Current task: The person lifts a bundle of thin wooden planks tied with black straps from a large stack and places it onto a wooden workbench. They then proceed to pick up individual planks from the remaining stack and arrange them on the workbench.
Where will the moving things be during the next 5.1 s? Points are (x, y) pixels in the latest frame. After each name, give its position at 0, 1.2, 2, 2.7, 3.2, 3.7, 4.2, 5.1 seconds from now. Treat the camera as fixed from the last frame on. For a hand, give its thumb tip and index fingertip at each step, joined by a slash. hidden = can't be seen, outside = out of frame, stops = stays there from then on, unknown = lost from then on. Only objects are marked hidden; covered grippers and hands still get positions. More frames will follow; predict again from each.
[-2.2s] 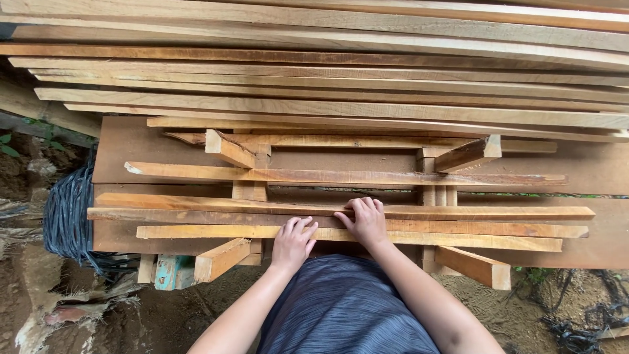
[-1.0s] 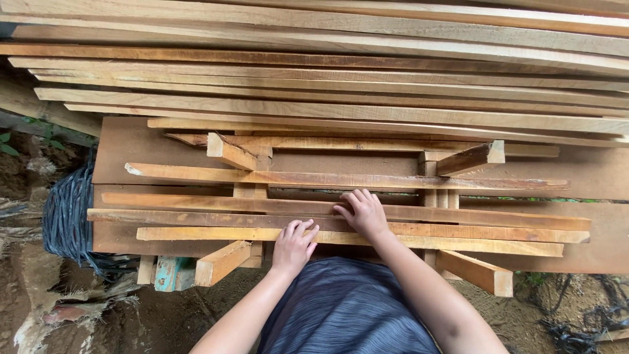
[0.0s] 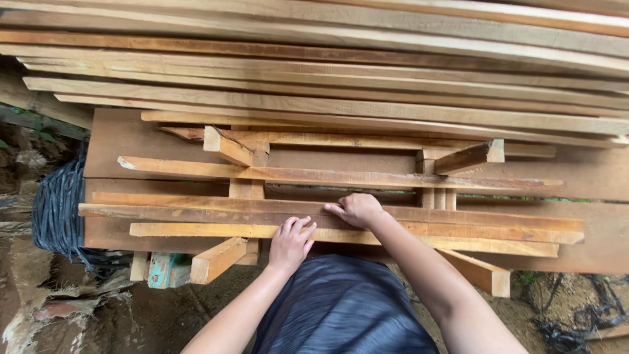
wooden plank with chipped white tip: (340, 178) (343, 196) (343, 195) (339, 195) (340, 194) (340, 193) (336, 197) (336, 192)
left hand: (311, 240)/(312, 223) (313, 242)/(314, 210) stops
right hand: (325, 207)/(345, 213) (332, 197)/(338, 191) (325, 191)/(337, 186) (320, 200)/(340, 193) (319, 200)/(340, 194) (322, 199)/(329, 184) (321, 194)/(337, 196) (322, 200)/(325, 188)

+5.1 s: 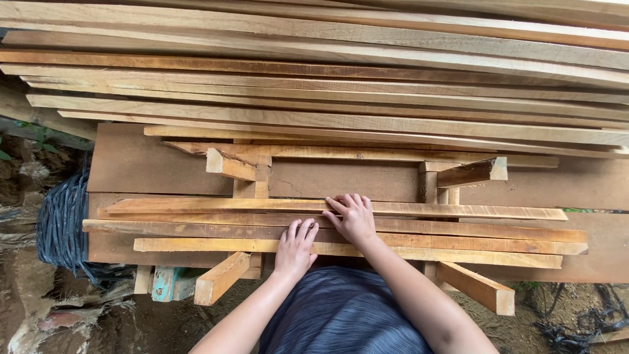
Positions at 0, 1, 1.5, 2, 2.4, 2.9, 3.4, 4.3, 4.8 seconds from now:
long pale wooden plank: (333, 123) (333, 123) (333, 123) (333, 123) (333, 123) (339, 129) (359, 118) (356, 281) (361, 269)
left hand: (315, 256)/(315, 224) (314, 256)/(314, 223) (331, 243)/(314, 216) (319, 202)/(307, 201) (309, 145)/(298, 119) (292, 139)/(293, 124) (292, 121)/(305, 106) (301, 285)/(301, 262) (311, 271)/(312, 250)
right hand: (325, 214)/(328, 201) (318, 212)/(340, 207) (319, 219)/(345, 214) (359, 197)/(371, 206) (389, 148)/(403, 129) (399, 150)/(411, 126) (432, 147)/(455, 109) (393, 290)/(398, 265) (378, 277)/(386, 254)

